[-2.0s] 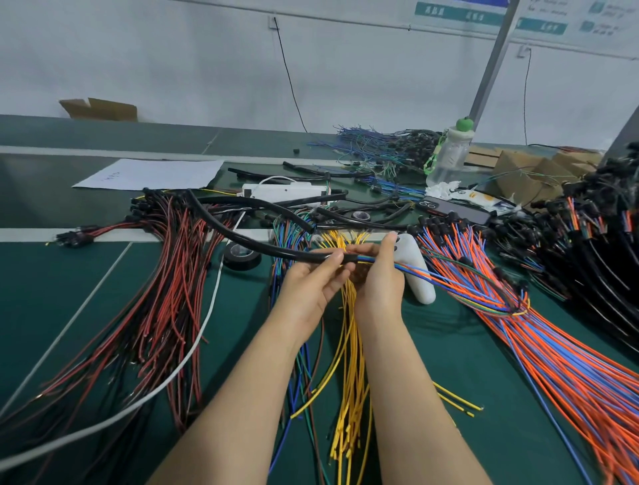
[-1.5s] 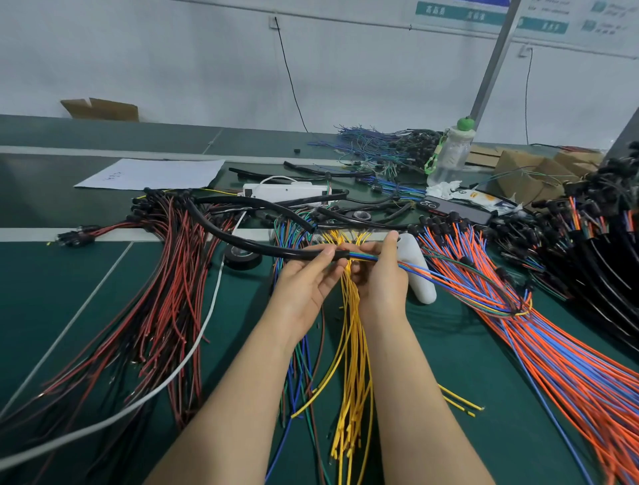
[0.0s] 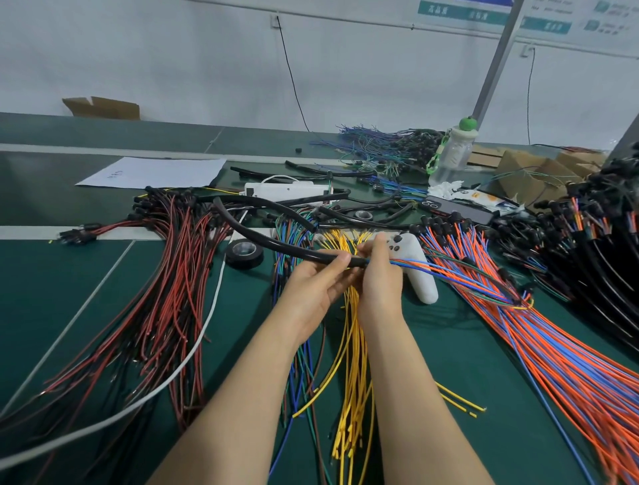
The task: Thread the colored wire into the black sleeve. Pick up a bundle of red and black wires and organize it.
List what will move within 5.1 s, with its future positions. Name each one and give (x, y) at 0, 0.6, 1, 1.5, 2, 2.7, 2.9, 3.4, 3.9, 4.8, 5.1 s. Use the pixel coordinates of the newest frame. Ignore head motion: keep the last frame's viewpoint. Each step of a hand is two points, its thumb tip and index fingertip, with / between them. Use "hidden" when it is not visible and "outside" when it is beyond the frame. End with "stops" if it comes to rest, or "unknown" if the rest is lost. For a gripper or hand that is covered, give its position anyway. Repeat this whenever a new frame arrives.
black sleeve: (285, 249) (271, 243) (249, 249) (237, 252) (237, 247) (253, 248) (261, 244) (267, 237) (267, 236) (257, 226) (264, 225)
bundle of colored wires: (444, 275) (429, 273) (409, 261) (395, 250) (393, 252) (393, 258) (400, 258) (397, 260) (399, 262) (383, 250) (386, 246)
left hand: (347, 255)/(353, 253) (349, 255)/(353, 254) (320, 240)/(323, 239) (308, 234)/(319, 233) (312, 235)/(321, 234) (328, 242)/(341, 241) (312, 234)/(320, 229) (308, 232)/(322, 230) (310, 234)/(324, 233) (309, 229)/(323, 230) (325, 230)/(335, 252)
right hand: (379, 235)/(357, 250) (397, 238)/(381, 259) (427, 233)/(402, 251) (420, 218)/(383, 223) (376, 225)/(352, 229) (366, 229)/(351, 242) (376, 224)/(360, 234) (371, 230)/(351, 226) (386, 235)/(365, 242) (390, 238)/(364, 227) (392, 239)/(375, 232)

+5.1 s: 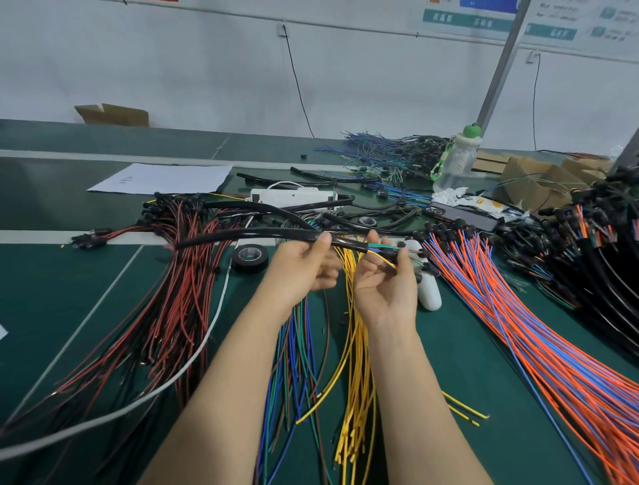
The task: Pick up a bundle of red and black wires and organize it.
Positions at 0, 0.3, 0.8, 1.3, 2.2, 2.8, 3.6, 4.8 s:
black sleeve: (270, 232) (285, 223) (602, 143) outside hidden hidden hidden hidden
bundle of colored wires: (389, 253) (420, 244) outside outside hidden hidden hidden hidden
left hand: (329, 237)/(338, 258) (362, 214)/(353, 224) (613, 114)/(563, 136) outside (392, 195)/(392, 192) (189, 260)/(169, 256) (186, 254)/(185, 261) (328, 217)/(330, 248)
right hand: (396, 245)/(379, 238) (425, 233)/(415, 229) outside/(599, 174) outside (396, 234)/(393, 232) (193, 255)/(203, 259) (223, 245)/(223, 254) (340, 221)/(322, 229)

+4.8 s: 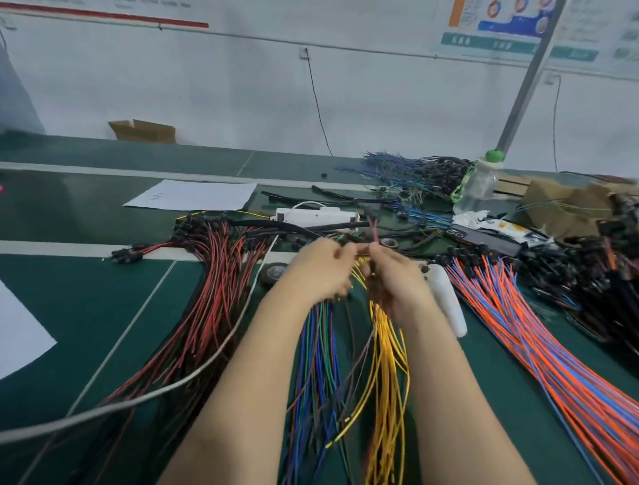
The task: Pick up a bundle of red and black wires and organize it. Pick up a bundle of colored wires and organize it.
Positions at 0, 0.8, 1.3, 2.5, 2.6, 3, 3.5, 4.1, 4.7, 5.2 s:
bundle of colored wires: (375, 255) (333, 279) (317, 280) (341, 292) (366, 287) (370, 293) (309, 280) (304, 300) (319, 309) (328, 314)
red and black wire: hidden (325, 314) (309, 305) (311, 268) (279, 283) (248, 273) hidden hidden hidden hidden
left hand: (357, 242)/(358, 272) (328, 264)/(335, 266) (313, 256)/(321, 265) (316, 230)/(327, 247) (272, 193)/(287, 213) (264, 203)/(243, 194) (298, 247)/(314, 252) (313, 235)/(318, 232) (327, 277)/(331, 286) (333, 277)/(334, 293)
right hand: (366, 245)/(348, 251) (333, 267)/(323, 266) (314, 268)/(310, 266) (335, 257)/(326, 266) (371, 256)/(358, 257) (362, 268)/(354, 267) (331, 267)/(311, 261) (333, 286)/(337, 293) (331, 286)/(334, 299) (339, 287)/(341, 283)

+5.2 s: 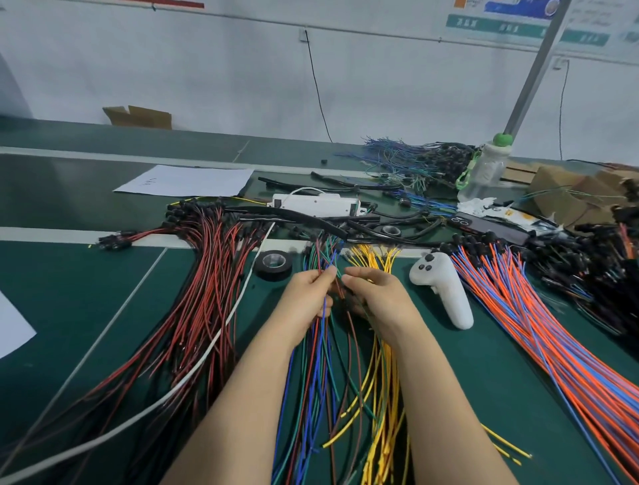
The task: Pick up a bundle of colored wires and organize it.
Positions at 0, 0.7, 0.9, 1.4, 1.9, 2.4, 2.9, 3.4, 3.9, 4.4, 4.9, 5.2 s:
bundle of colored wires: (327, 305) (316, 305) (304, 304) (326, 313) (297, 225) (343, 309) (339, 314) stops
left hand: (333, 266)/(334, 283) (315, 263)/(324, 266) (300, 252)/(310, 260) (338, 275)/(339, 288) (293, 139)/(311, 138) (361, 276)/(370, 287) (347, 272)/(361, 284) (353, 276)/(364, 290) (351, 277)/(364, 291) (357, 281)/(363, 293) (359, 281)/(369, 294) (354, 277)/(366, 293)
right hand: (340, 277)/(341, 272) (335, 278)/(331, 273) (319, 287)/(311, 283) (348, 272)/(346, 274) (359, 268)/(346, 271) (360, 261)/(355, 269) (366, 264)/(370, 264) (363, 262)/(361, 276) (370, 259)/(373, 269) (358, 265)/(360, 269) (359, 270)/(361, 278) (362, 268)/(364, 275)

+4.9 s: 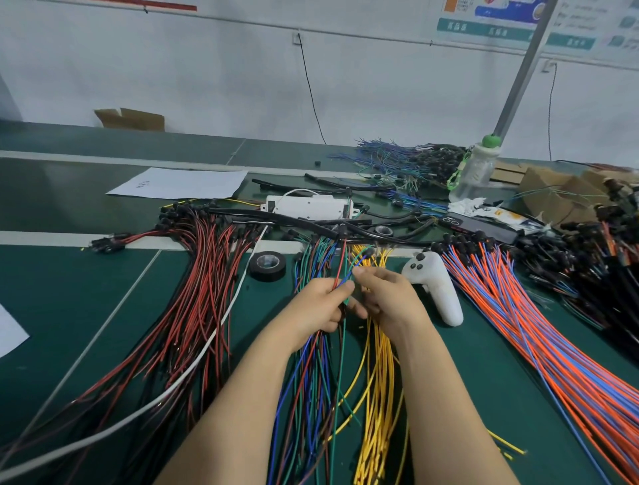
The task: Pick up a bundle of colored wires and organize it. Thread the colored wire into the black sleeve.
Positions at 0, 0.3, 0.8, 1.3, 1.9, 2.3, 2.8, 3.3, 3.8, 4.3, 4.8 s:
bundle of colored wires: (337, 315) (335, 316) (335, 320) (332, 320) (351, 315) (337, 317) (337, 318) (315, 319) (315, 318) (329, 319) (301, 297)
left hand: (351, 280)/(362, 293) (347, 276)/(358, 292) (352, 282)/(356, 294) (347, 281)/(355, 288) (370, 278)/(372, 291) (345, 280)/(350, 291) (348, 279)/(359, 292) (326, 261)/(339, 271) (317, 257)/(335, 262) (338, 276)/(353, 277) (304, 233)/(307, 233)
right hand: (352, 269)/(353, 277) (354, 268)/(356, 274) (348, 262)/(353, 280) (344, 264)/(352, 273) (370, 267)/(364, 275) (351, 263)/(352, 270) (354, 265)/(356, 275) (358, 262)/(352, 255) (380, 284)/(384, 288) (353, 271)/(355, 261) (349, 289)/(378, 278)

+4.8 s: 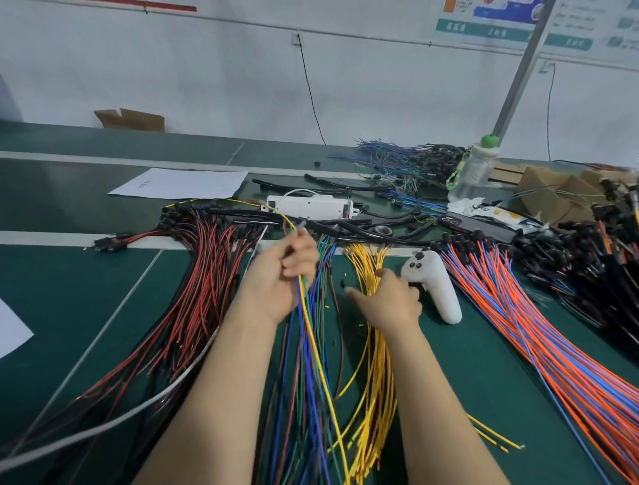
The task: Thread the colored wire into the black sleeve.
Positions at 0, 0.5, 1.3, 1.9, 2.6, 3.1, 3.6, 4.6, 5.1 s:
bundle of colored wires: (303, 295) (268, 246) (441, 287) (479, 314) (471, 301) (398, 244) (408, 232) (436, 270) (450, 278)
left hand: (305, 232)/(308, 233) (276, 166)/(272, 159) (452, 199)/(462, 205) (491, 271)/(495, 268) (480, 242)/(502, 248) (385, 147)/(400, 160) (382, 242)/(399, 267) (362, 273)/(373, 293) (363, 284)/(368, 294)
right hand: (350, 288)/(378, 277) (325, 272)/(347, 272) (487, 289)/(504, 289) (515, 269)/(513, 270) (493, 254)/(475, 266) (398, 227)/(377, 253) (468, 166)/(454, 184) (424, 240)/(405, 258) (442, 243)/(421, 259)

